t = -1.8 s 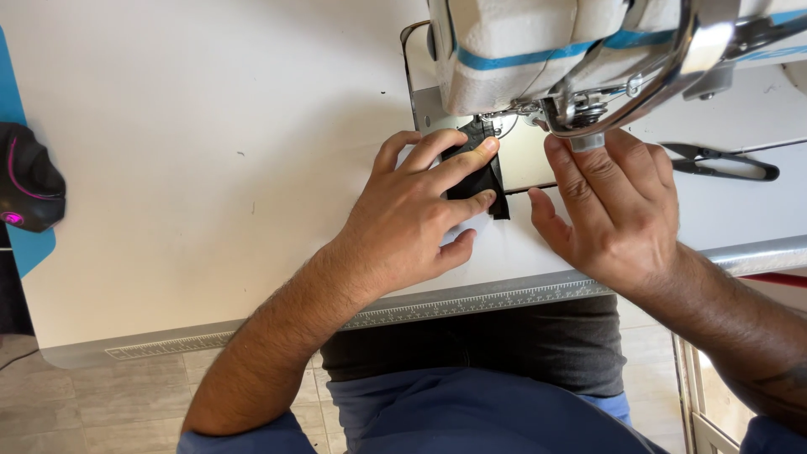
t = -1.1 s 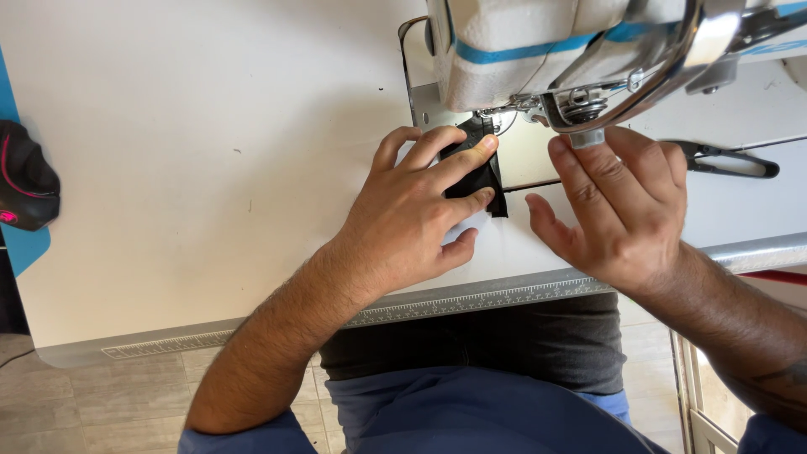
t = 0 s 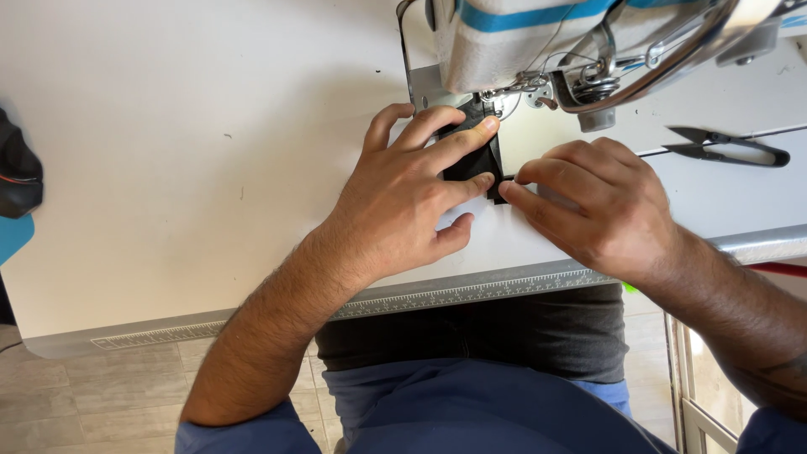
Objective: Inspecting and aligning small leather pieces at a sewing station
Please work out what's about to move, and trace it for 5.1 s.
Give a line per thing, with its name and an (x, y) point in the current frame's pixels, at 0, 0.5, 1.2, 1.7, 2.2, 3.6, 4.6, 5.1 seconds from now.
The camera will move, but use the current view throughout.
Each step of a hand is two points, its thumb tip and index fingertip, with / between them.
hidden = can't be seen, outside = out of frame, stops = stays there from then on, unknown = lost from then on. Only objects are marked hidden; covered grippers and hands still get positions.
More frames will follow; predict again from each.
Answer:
left hand: (471, 212)/(483, 184) (467, 209)/(485, 184) (469, 210)/(488, 185) (460, 211)/(480, 186) (463, 212)/(486, 184) (463, 227)/(491, 180) (464, 235)/(489, 183) (457, 230)/(482, 181)
right hand: (512, 186)/(509, 190) (506, 199)/(518, 204) (501, 203)/(519, 206) (506, 203)/(521, 204) (502, 204)/(520, 207) (509, 188)/(505, 178) (512, 185)/(498, 167) (505, 179)/(495, 161)

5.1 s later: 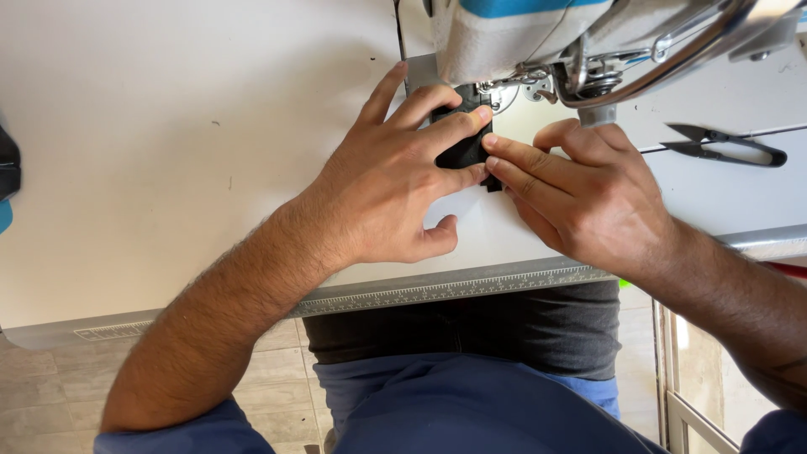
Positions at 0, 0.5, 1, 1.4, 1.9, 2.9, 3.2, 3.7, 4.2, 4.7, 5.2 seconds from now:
black leather piece: (465, 143) (466, 128) (466, 125) (465, 125) (467, 121) (460, 103) stops
left hand: (452, 223)/(479, 174) (452, 214)/(480, 156) (444, 213)/(481, 156) (443, 212)/(481, 156) (447, 208)/(482, 153) (441, 182)/(481, 128) (442, 184)/(482, 130) (445, 187)/(478, 132) (444, 190)/(479, 139) stops
right hand: (503, 172)/(493, 153) (501, 163)/(493, 141) (502, 169)/(494, 143) (504, 165)/(488, 145) (503, 164)/(490, 140) (505, 154)/(488, 118) (518, 151)/(506, 139) (515, 149)/(503, 141) (516, 148)/(502, 144) (516, 150)/(499, 142) (510, 147)/(494, 140)

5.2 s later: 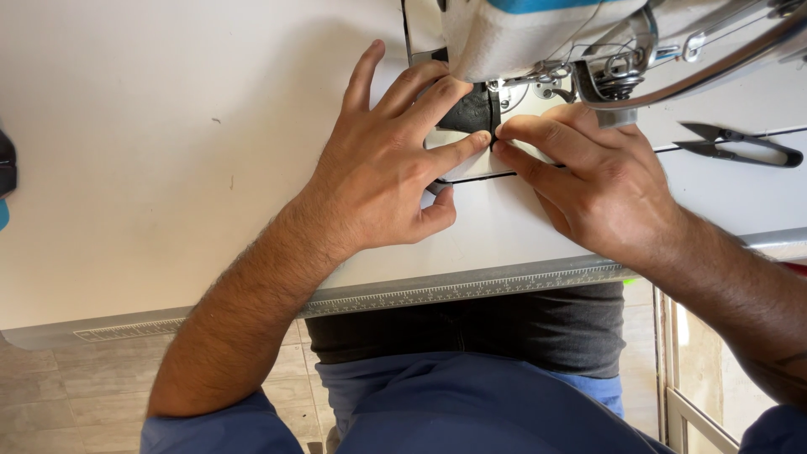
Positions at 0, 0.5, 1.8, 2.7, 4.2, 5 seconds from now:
black leather piece: (472, 107) (472, 106) (469, 99) (451, 87) stops
left hand: (447, 190)/(483, 142) (444, 188)/(483, 144) (444, 181)/(475, 120) (445, 159)/(470, 93) (431, 154)/(473, 99) (438, 149)/(464, 99)
right hand: (518, 149)/(501, 142) (517, 151)/(500, 144) (521, 163)/(491, 146) (517, 145)/(492, 122) (539, 141)/(501, 124) (523, 143)/(500, 127)

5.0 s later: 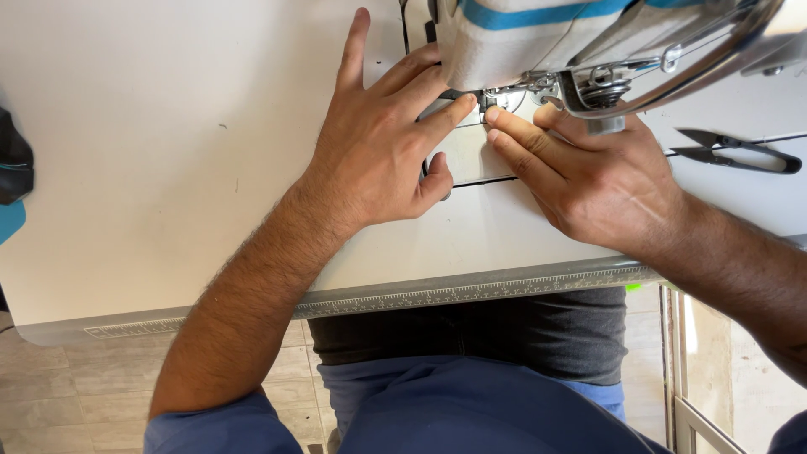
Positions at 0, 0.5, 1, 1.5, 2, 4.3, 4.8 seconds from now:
black leather piece: (455, 93) (448, 88) hidden hidden hidden (302, 152) (297, 179)
left hand: (438, 154)/(463, 105) (439, 147)/(464, 93) (436, 140)/(470, 85) (436, 135)/(467, 89) (432, 125)/(447, 106) (267, 131)/(269, 119) (87, 164)/(56, 158)
right hand: (520, 149)/(498, 132) (528, 147)/(494, 122) (523, 150)/(496, 125) (556, 165)/(563, 115) (568, 167)/(575, 124) unknown

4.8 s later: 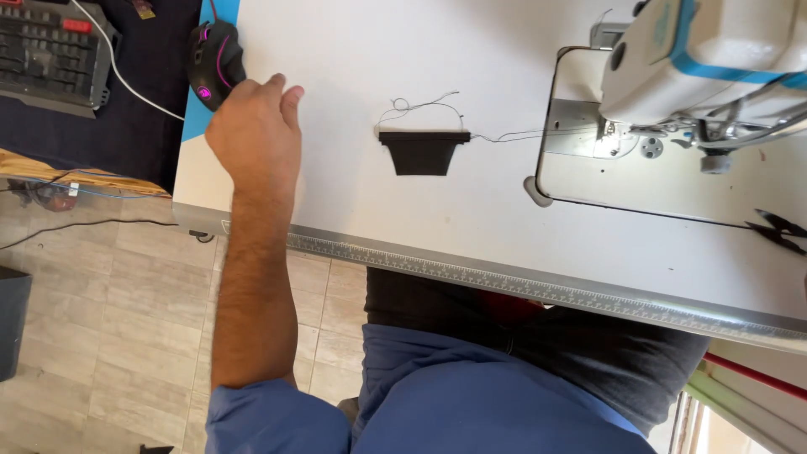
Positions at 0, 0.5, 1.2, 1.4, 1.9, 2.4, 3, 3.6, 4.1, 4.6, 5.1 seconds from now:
black leather piece: (424, 150) (441, 152) (470, 197) (473, 199) (477, 207) (477, 211) (469, 216) (471, 250) (498, 249) (490, 282) (487, 331)
black thread snips: (786, 233) (785, 243) (506, 156) (499, 162) (487, 159) (477, 153) (460, 149) (483, 187) (579, 295) (553, 362) (569, 392)
left hand: (296, 89)/(278, 78) (433, 153)/(445, 136) (483, 164)/(484, 175) (484, 166)/(484, 178) (483, 178)/(482, 187) (484, 179)/(482, 191) (474, 183)/(472, 195) (482, 223)/(477, 225) (440, 178)/(441, 181) (513, 279)/(512, 271) (523, 346)/(520, 342)

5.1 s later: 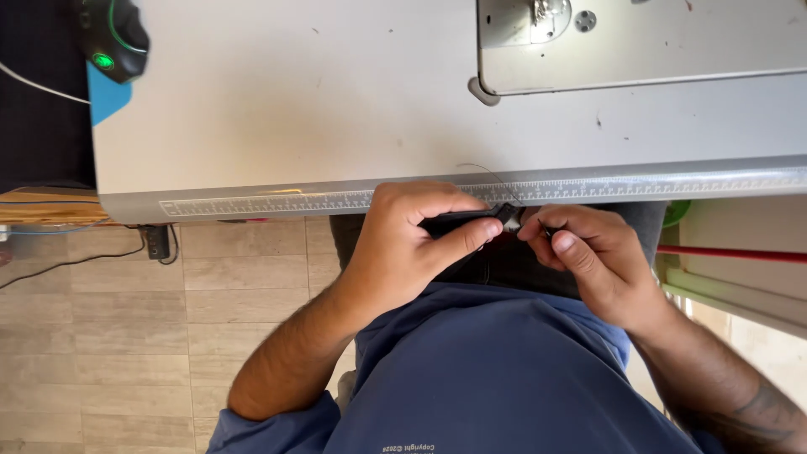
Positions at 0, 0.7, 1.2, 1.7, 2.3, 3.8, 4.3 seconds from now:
black leather piece: (459, 222) (489, 249) (490, 258) (455, 260) (396, 237) (409, 167) (410, 167)
black thread snips: (547, 231) (545, 233) (542, 240) (487, 237) (464, 213) hidden (629, 37)
left hand: (497, 221)/(493, 218) (524, 250)/(516, 247) (525, 256)/(511, 253) (484, 256)/(467, 259) (425, 237)/(423, 231) (358, 170)/(343, 148) (367, 163)/(362, 164)
right hand: (555, 234)/(528, 240) (549, 252)/(531, 247) (550, 268)/(537, 249) (504, 260)/(491, 251) (504, 216)/(477, 207) unknown

